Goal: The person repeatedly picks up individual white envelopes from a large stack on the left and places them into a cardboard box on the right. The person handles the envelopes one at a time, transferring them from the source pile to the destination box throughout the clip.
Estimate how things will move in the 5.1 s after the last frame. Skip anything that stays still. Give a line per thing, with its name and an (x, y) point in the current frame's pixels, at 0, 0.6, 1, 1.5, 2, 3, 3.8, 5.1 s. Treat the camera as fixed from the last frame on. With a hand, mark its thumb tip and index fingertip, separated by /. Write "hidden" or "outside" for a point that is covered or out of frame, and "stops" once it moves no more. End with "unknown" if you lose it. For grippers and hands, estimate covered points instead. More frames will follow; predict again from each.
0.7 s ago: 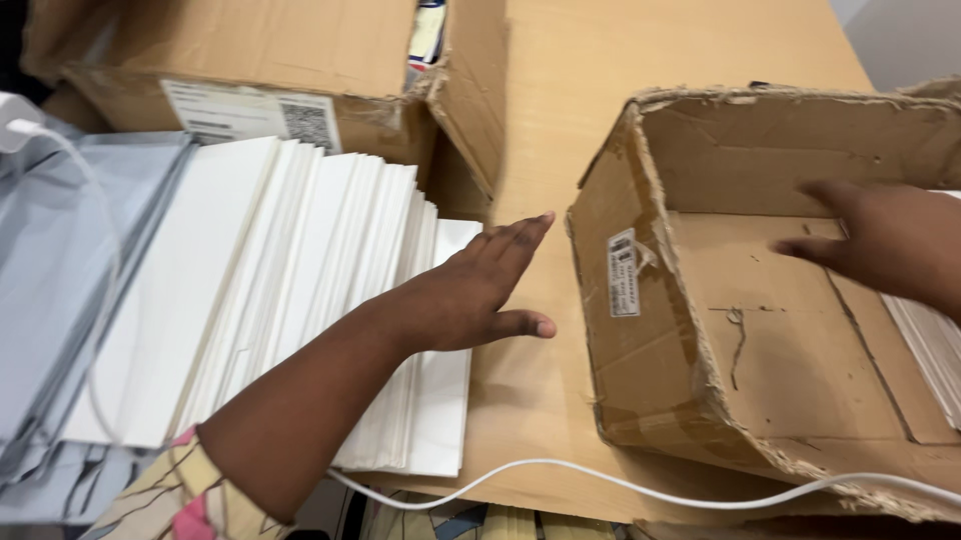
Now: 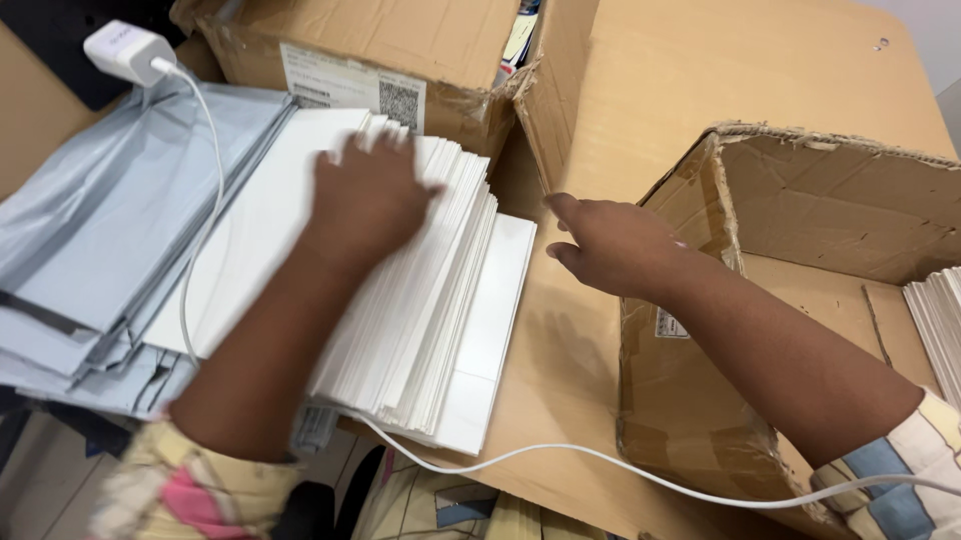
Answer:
white envelope: (263, 233) (311, 239) (356, 255) (534, 69) (611, 80) (513, 185) (863, 137) outside
left hand: (436, 187)/(405, 133) (387, 200)/(321, 153) (425, 242)/(360, 157) (609, 114)/outside (557, 141)/(563, 118) (441, 102)/(438, 38) (599, 192)/(567, 99) (620, 281)/(605, 180)
right hand: (554, 249)/(552, 200) (547, 275)/(541, 229) (547, 278)/(541, 233) (534, 236)/(524, 192) (574, 192)/(575, 143) (528, 293)/(541, 181) (813, 232)/(895, 77) outside

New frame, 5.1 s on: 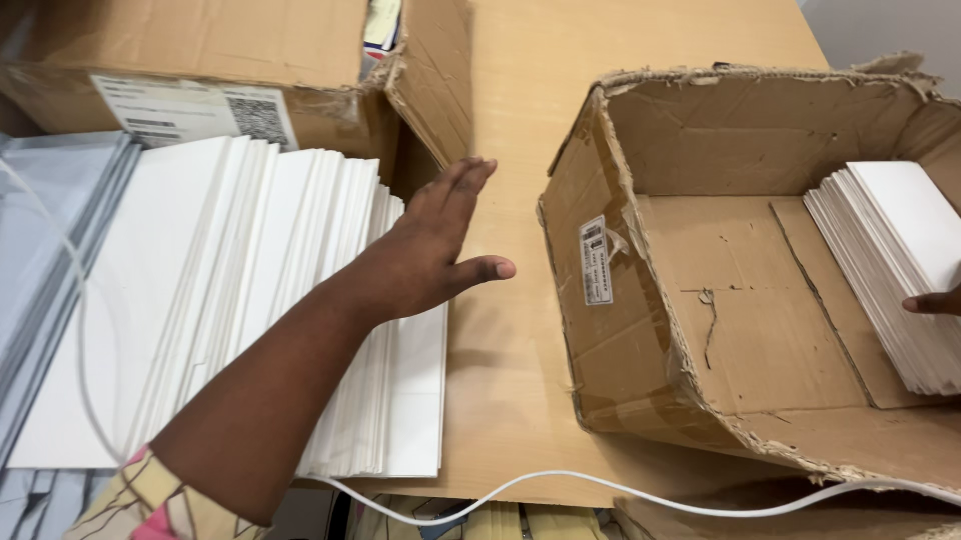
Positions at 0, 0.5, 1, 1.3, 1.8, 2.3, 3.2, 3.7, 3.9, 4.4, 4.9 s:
white envelope: (925, 247) (872, 225) hidden hidden hidden hidden hidden hidden hidden hidden hidden
white envelope: (120, 300) (120, 300) (120, 300) (136, 306) (178, 314) (206, 321) (200, 306) (142, 144) (348, 89) (412, 153) (366, 142)
left hand: (516, 272)/(480, 164) (429, 190)/(388, 132) (204, 211)/(141, 188) (248, 254)/(182, 178) (294, 288)/(194, 195) (319, 287)/(233, 203) (298, 263)/(211, 183) (104, 53)/(69, 26) (307, 103)/(321, 82) (406, 173)/(419, 155) (349, 134)/(383, 102)
right hand: (876, 285)/(912, 252) (444, 231)/(441, 169) (429, 287)/(426, 225) (417, 315)/(412, 254) (425, 319)/(417, 261) (427, 323)/(416, 265) (430, 321)/(418, 260) (364, 234)/(371, 99) (397, 203)/(386, 166) (459, 224)/(439, 205) (400, 287)/(462, 122)

